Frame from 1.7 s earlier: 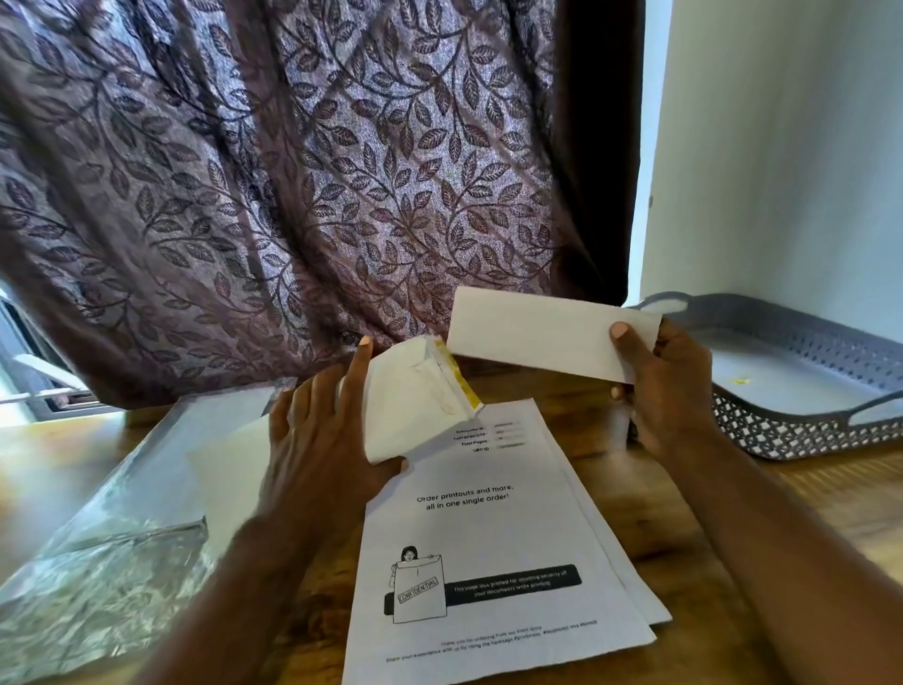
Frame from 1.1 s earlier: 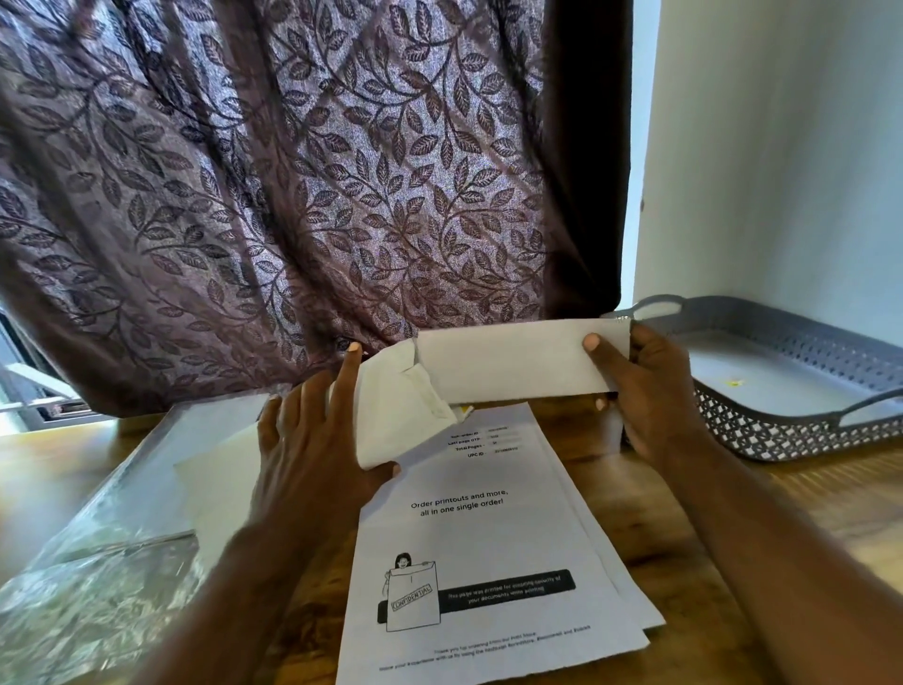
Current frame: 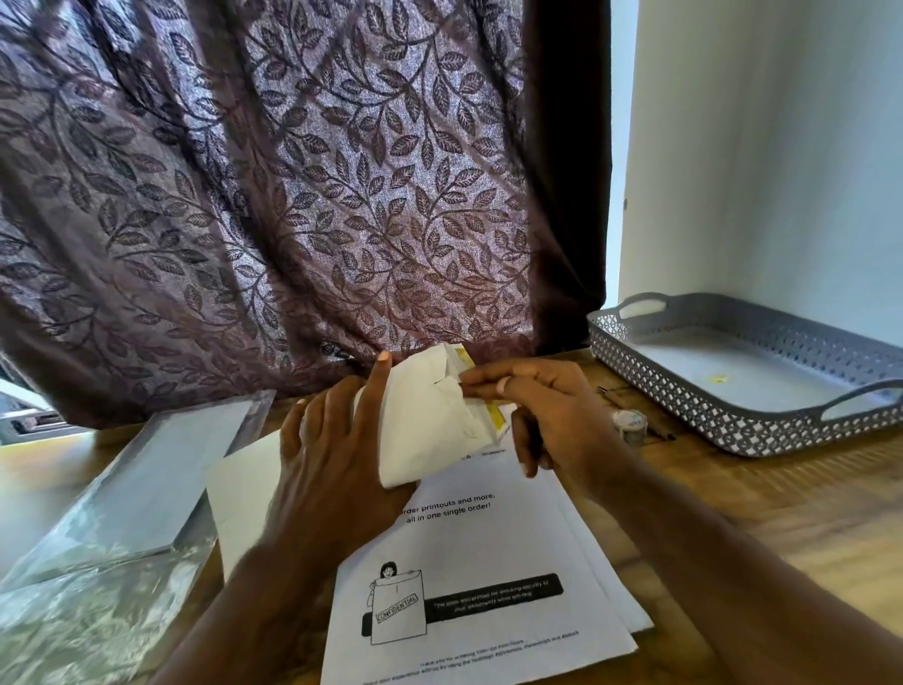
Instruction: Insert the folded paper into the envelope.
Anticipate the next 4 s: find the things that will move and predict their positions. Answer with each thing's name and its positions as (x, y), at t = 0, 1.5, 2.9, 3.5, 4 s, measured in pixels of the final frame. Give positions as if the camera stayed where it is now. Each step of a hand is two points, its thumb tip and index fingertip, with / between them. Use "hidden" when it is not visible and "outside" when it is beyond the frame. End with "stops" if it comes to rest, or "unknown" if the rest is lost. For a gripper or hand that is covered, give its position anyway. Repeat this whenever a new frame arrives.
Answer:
long white envelope: (360, 449) (359, 459) (411, 585) (397, 613) (409, 603)
left hand: (421, 479)/(376, 366) (457, 514)/(394, 373) (424, 453)/(419, 433) (427, 440)/(424, 462) (434, 465)/(439, 455)
right hand: (507, 379)/(470, 382) (456, 433)/(474, 387) (472, 428)/(461, 424) (445, 474)/(446, 455) (441, 453)/(445, 468)

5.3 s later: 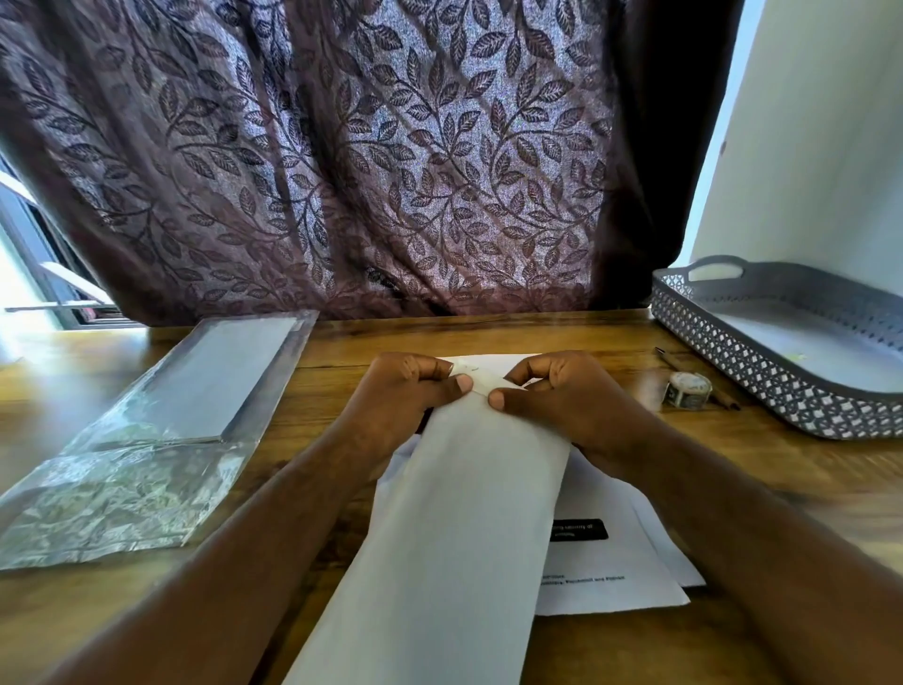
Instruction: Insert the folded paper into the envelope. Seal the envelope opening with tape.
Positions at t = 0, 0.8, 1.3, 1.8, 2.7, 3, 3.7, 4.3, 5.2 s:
long white envelope: (451, 516) (462, 471) (499, 438) (537, 405) (500, 483) stops
small patterned tape roll: (687, 391) (687, 391) (687, 391) hidden hidden (689, 393) (585, 377) (540, 395) (549, 390)
left hand: (472, 378)/(472, 394) (486, 393)/(492, 382) unknown
right hand: (485, 397)/(495, 396) (528, 356)/(538, 359) (563, 303)/(522, 301) (556, 333)/(535, 326) (676, 371)/(669, 356) (682, 401)/(711, 370) (584, 397)/(578, 364) (545, 420)/(537, 372) (532, 416)/(540, 382)

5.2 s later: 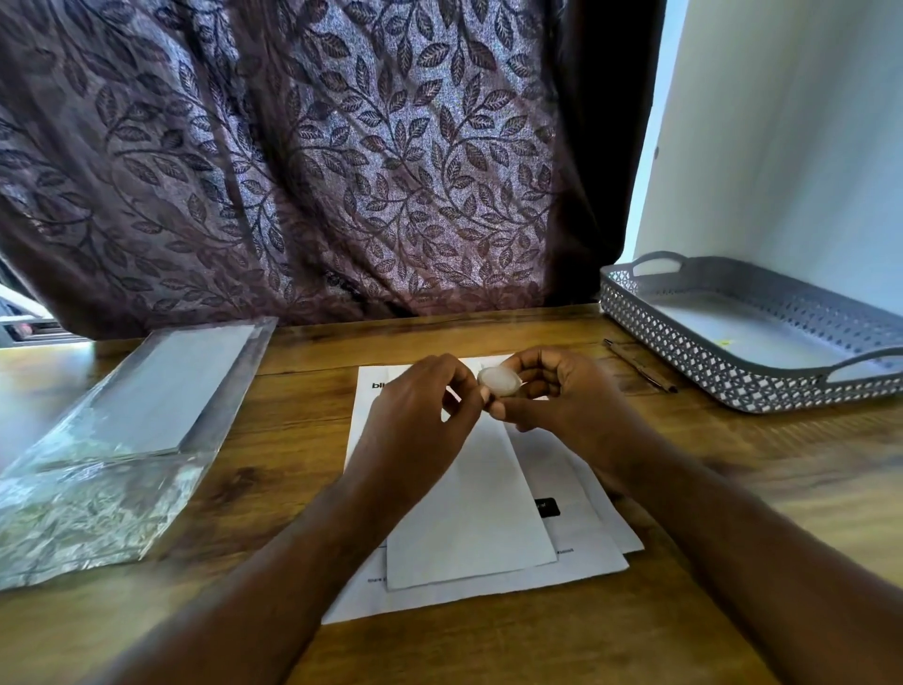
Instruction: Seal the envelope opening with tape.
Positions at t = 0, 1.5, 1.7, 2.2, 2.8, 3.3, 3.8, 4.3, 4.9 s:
long white envelope: (460, 475) (460, 475) (460, 475) (460, 475) (460, 475) (455, 464) (481, 515) (487, 529) (491, 526)
small patterned tape roll: (499, 381) (606, 374) (619, 375) stops
stamp-like piece of tape: hidden (483, 392) (491, 405) (500, 416) (521, 424) (512, 386) (521, 375) (497, 386) (472, 399)
left hand: (482, 389)/(473, 391) (464, 387)/(477, 393) (473, 400)/(486, 406) (451, 463)/(489, 429) (511, 445)/(518, 412) (454, 421)/(430, 365) (480, 440)/(451, 383) (486, 451)/(455, 391) (487, 451)/(462, 387)
right hand: (488, 408)/(495, 376) (598, 358)/(610, 346) (530, 365)/(510, 380) (504, 404)/(505, 428) (524, 413)/(530, 432) (516, 385)/(513, 396) (528, 371)/(521, 381) (473, 389)/(502, 398) (469, 397)/(492, 388)

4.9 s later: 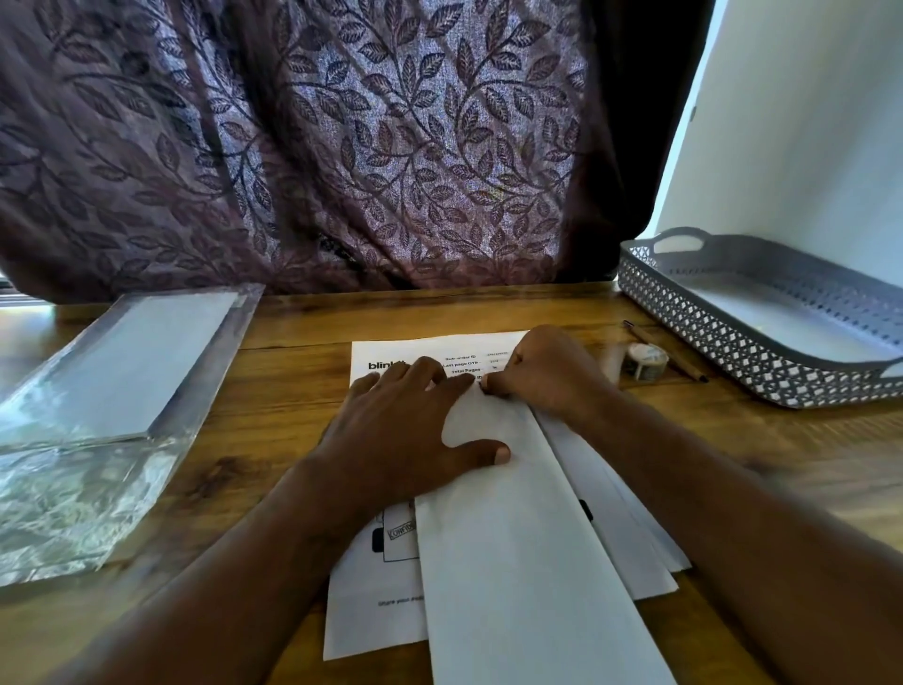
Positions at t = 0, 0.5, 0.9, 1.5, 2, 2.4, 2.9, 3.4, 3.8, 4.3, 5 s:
long white envelope: (508, 530) (507, 527) (506, 522) (505, 526) (518, 525) (514, 522) (511, 521) (509, 509) (493, 465) (510, 423) (617, 315)
stamp-like piece of tape: (481, 383) (495, 385) (496, 386) (493, 388) (498, 386) (503, 382) (498, 387) (494, 383) (465, 321) (499, 281) (551, 227)
left hand: (506, 447)/(473, 371) (506, 441)/(487, 372) (505, 433)/(494, 369) (508, 439)/(491, 382) (518, 436)/(482, 376) (513, 434)/(504, 361) (515, 438)/(493, 380) (447, 398)/(440, 346) (392, 331)/(376, 300) (470, 370)/(479, 365) (561, 376)/(571, 384)
right hand: (480, 381)/(505, 372) (495, 376)/(527, 367) (504, 376)/(527, 370) (479, 373)/(520, 364) (490, 369)/(530, 355) (502, 373)/(528, 371) (516, 384)/(528, 376) (536, 383)/(534, 394) (494, 363)/(494, 371) (536, 331)/(528, 350) (765, 335)/(730, 352)

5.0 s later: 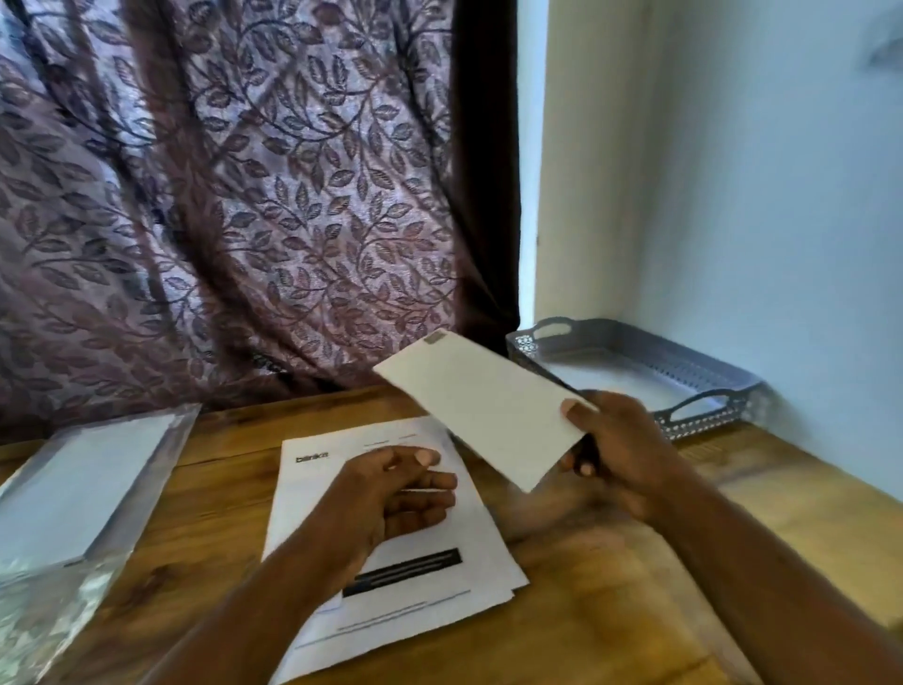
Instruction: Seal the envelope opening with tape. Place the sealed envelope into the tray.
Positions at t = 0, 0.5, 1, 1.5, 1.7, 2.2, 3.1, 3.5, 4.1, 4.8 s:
long white envelope: (480, 400) (627, 359) (602, 378) (589, 385) stops
stamp-like piece of tape: (435, 336) (591, 324) (562, 346) (561, 359) stops
printed blinkit sheet: (381, 523) (381, 523) (381, 523) (381, 523) (381, 523) (380, 525) (371, 521) (373, 516) (384, 522) (391, 503)
left hand: (428, 452)/(443, 458) (567, 496)/(571, 498) (575, 509)/(581, 505) (572, 513)/(580, 504) (563, 501)/(576, 491) (323, 459)/(322, 452) (282, 452)/(282, 453) (280, 440)/(291, 439) (311, 458)/(316, 440) (292, 442)/(299, 428)
right hand: (568, 404)/(552, 418) (702, 362)/(687, 353) (655, 375)/(653, 381) (647, 368)/(643, 375) (602, 346)/(593, 347) (443, 460)/(454, 442) (425, 449)/(442, 440) (441, 423)/(440, 412) (444, 424)/(438, 421) (453, 407)/(439, 402)

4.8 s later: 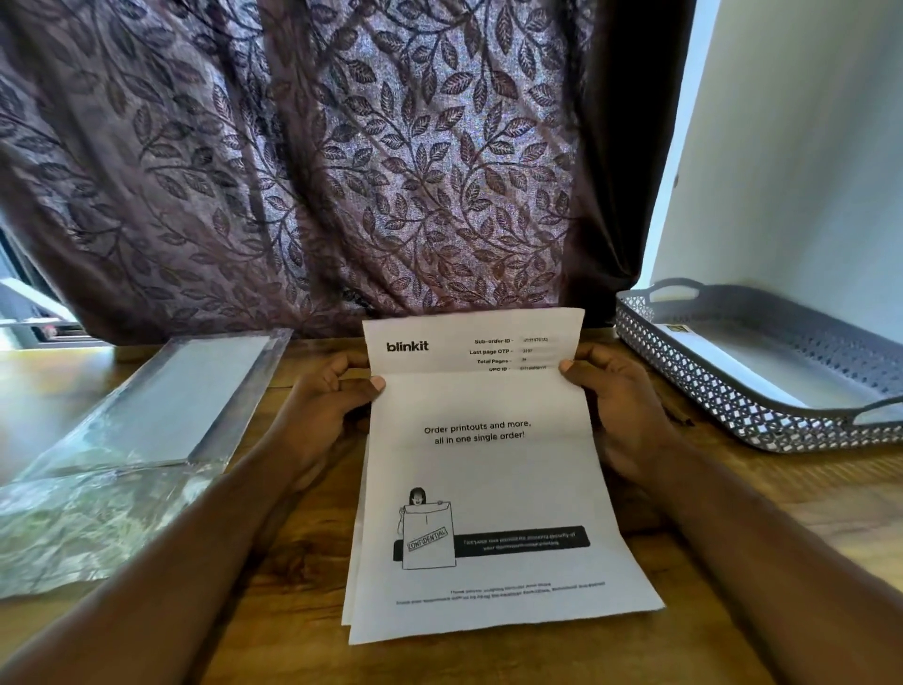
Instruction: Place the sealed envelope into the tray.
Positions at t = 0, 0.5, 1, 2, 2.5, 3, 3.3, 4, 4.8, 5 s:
printed blinkit sheet: (484, 463) (473, 482) (482, 499) (447, 491) (384, 518) (451, 476) (466, 468) (468, 419) (476, 460) (495, 470)
left hand: (381, 380)/(389, 366) (387, 381)/(393, 374) (426, 392)/(430, 391) (394, 387)/(398, 390) (447, 407)/(455, 399) (381, 383)/(386, 381) (363, 378)/(366, 373) (375, 390)/(383, 367) (413, 397)/(419, 395) (436, 400)/(442, 397)
right hand: (559, 367)/(545, 358) (538, 387)/(539, 378) (485, 380)/(476, 372) (530, 386)/(526, 390) (474, 411)/(477, 407) (537, 378)/(536, 381) (544, 373)/(544, 375) (554, 384)/(538, 370) (518, 383)/(511, 366) (471, 403)/(465, 396)

